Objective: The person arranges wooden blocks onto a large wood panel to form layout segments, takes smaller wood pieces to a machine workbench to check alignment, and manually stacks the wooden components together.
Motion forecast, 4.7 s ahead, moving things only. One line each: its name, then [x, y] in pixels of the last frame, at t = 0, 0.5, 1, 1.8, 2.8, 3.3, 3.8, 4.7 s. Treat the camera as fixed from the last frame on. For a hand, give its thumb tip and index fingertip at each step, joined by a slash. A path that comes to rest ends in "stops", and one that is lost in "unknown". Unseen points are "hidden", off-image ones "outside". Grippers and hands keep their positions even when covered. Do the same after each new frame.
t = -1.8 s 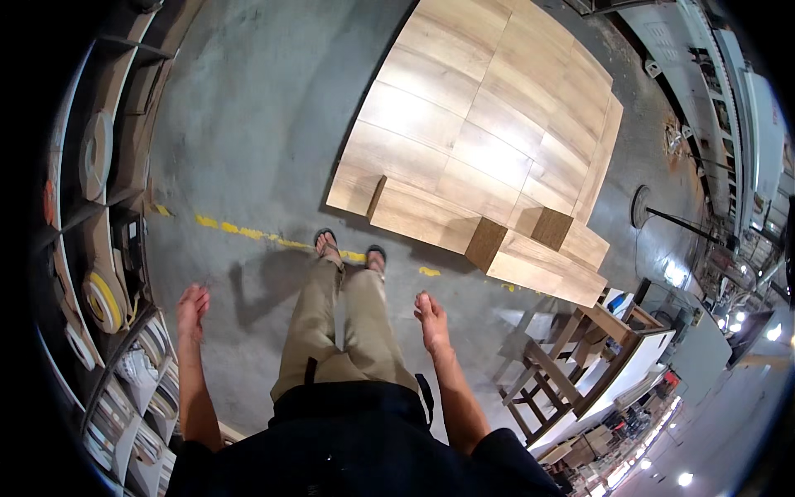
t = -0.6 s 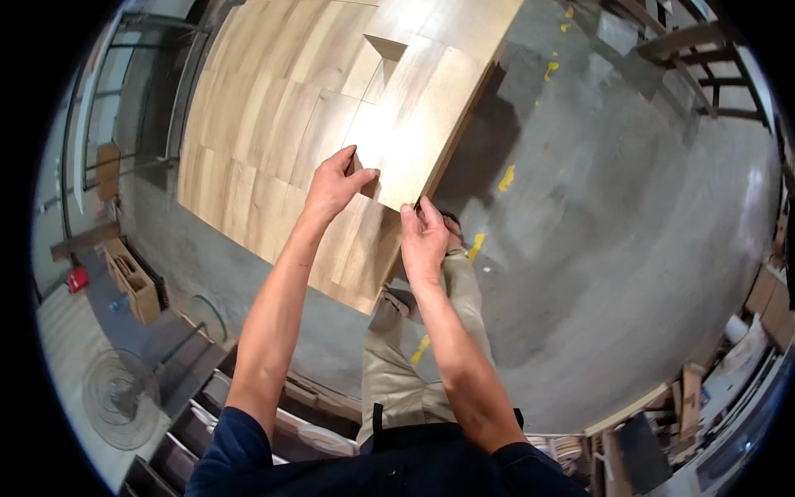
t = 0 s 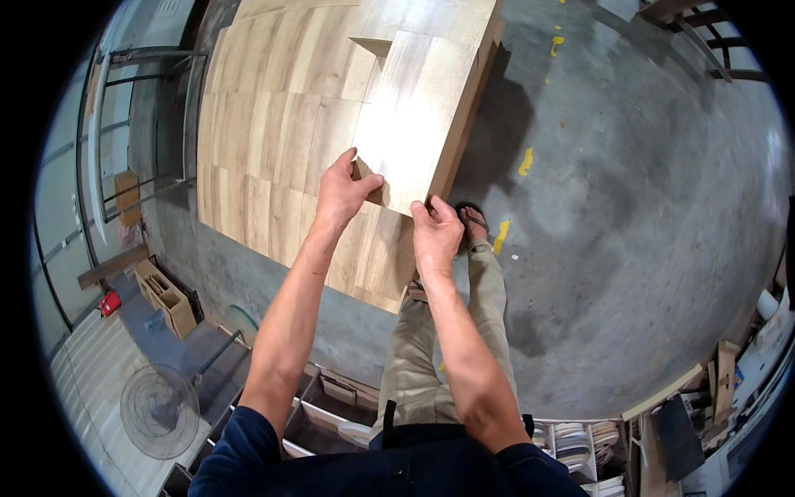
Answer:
left hand: [379, 177]/[355, 153] [378, 179]/[361, 156] [383, 180]/[374, 162] [395, 118]/[395, 121] [399, 53]/[370, 46] [479, 23]/outside [476, 23]/outside [474, 16]/outside
right hand: [415, 205]/[429, 199] [418, 202]/[433, 198] [415, 198]/[420, 192] [434, 143]/[440, 136] [517, 51]/[504, 60] outside outside/[489, 0] [533, 125]/[523, 124]

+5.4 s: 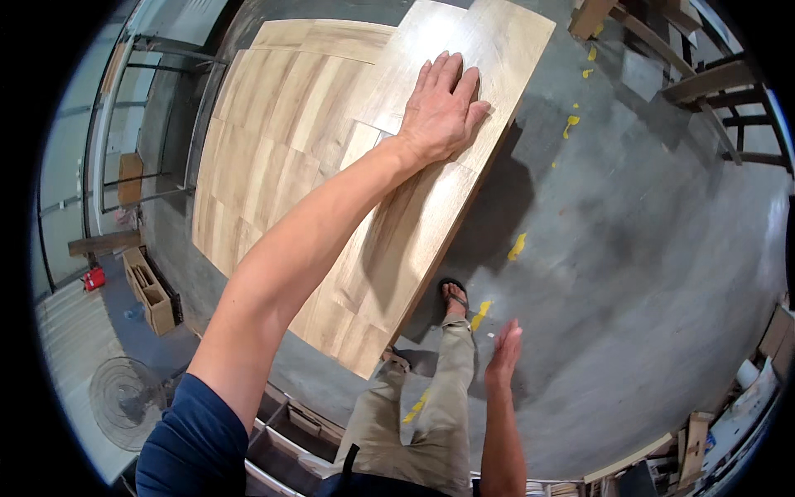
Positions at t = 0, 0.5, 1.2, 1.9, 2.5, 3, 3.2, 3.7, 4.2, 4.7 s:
stack of light wood boards: hidden hidden [113, 74] [113, 74] [113, 74] [113, 74] [113, 74] [119, 63] [115, 70] [109, 91]
left hand: [482, 103]/[472, 68] [310, 324]/[296, 304] [269, 405]/[273, 405] [191, 322]/[196, 322] [120, 224]/[125, 220] [107, 118]/[112, 115] [108, 99]/[115, 100] [110, 83]/[119, 88] [111, 86]/[119, 87] [108, 106]/[115, 104]
right hand: [518, 334]/[514, 321] [506, 392]/[501, 389] [306, 362]/[317, 361] [220, 241]/[226, 246] [140, 138]/[144, 140] [127, 52]/[133, 49] [135, 34]/[141, 33] [137, 28]/[141, 32] [127, 46]/[132, 46] [119, 68]/[128, 63]

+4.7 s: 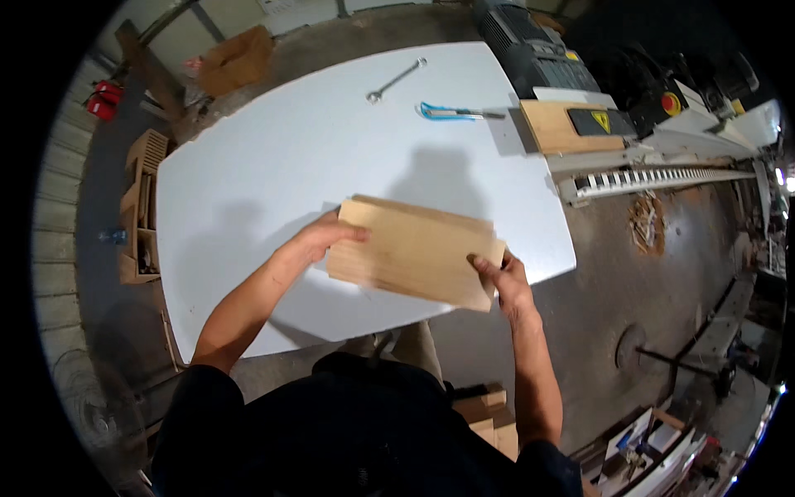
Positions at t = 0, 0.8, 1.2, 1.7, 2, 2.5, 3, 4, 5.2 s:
stack of light wood boards: [416, 252] [411, 254] [411, 251] [411, 252] [400, 238] [383, 250] [388, 253] [367, 250] [387, 260]
left hand: [368, 234]/[370, 221] [364, 232]/[355, 213] [409, 329]/[409, 288] [372, 234]/[371, 220] [348, 262]/[333, 205] [336, 274]/[315, 214] [335, 276]/[313, 213] [295, 279]/[308, 215] [311, 278]/[310, 214]
right hand: [478, 258]/[481, 248] [468, 292]/[487, 275] [469, 291]/[493, 275] [475, 260]/[483, 258] [457, 281]/[483, 247] [436, 292]/[479, 238] [434, 296]/[482, 242] [463, 302]/[489, 258] [433, 308]/[472, 254]

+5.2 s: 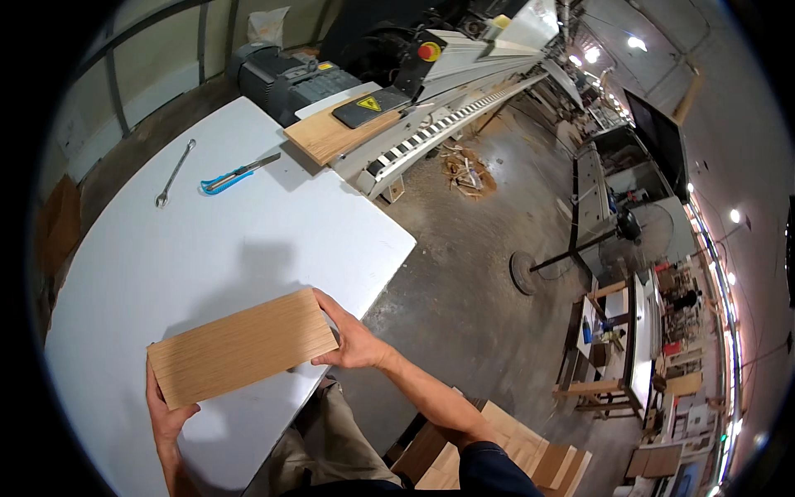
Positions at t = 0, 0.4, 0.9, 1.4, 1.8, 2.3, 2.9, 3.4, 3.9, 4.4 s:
stack of light wood boards: [242, 348] [311, 446] outside outside outside outside outside outside outside outside
left hand: [197, 409]/[159, 347] [235, 470]/[219, 393] outside outside outside outside outside outside outside outside
right hand: [317, 366]/[314, 293] [372, 488]/[393, 438] outside unknown

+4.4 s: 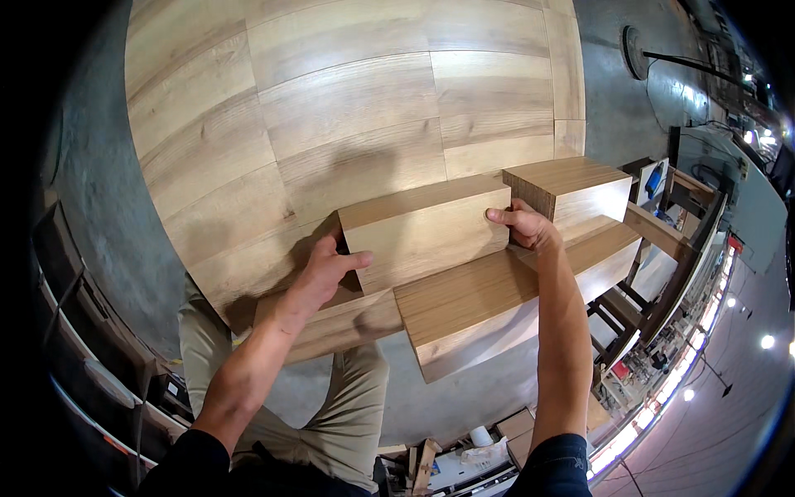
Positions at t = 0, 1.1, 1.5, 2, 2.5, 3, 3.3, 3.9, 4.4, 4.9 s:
stack of light wood boards: [425, 232] [441, 228] [445, 230] [445, 231] [460, 227] [444, 229] [463, 227] [463, 227] [456, 229] [448, 228]
left hand: [370, 259]/[368, 230] [390, 255]/[382, 242] [401, 253]/[393, 239] [401, 248]/[395, 233] [453, 215]/[451, 181] [471, 198]/[460, 172] [534, 279]/[534, 234] [536, 293]/[545, 265] [516, 188]/[511, 169] [508, 193]/[512, 174]
right hand: [487, 214]/[481, 203] [509, 213]/[514, 211] [446, 193]/[469, 196] [440, 191]/[468, 198] [592, 344]/[589, 327] [514, 320]/[494, 300] [535, 348]/[518, 318] [547, 346]/[534, 315] [503, 307]/[483, 288] [487, 293]/[468, 278]

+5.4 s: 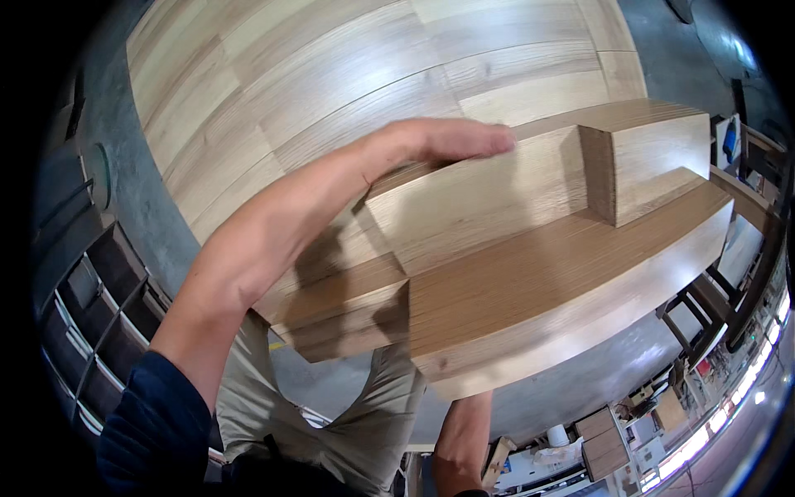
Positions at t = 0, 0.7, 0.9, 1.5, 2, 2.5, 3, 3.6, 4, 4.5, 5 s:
left hand: [527, 145]/[518, 142] [476, 154]/[474, 132] [457, 154]/[460, 128] [159, 247]/[164, 256] [131, 280]/[140, 278] [122, 269]/[126, 277] [79, 239]/[86, 237] unknown
right hand: [551, 299]/[531, 283] [531, 310]/[516, 295] [517, 309]/[505, 295] [314, 427]/[307, 426] [245, 393]/[241, 382] [264, 387]/[255, 388] [213, 313]/[210, 322] unknown

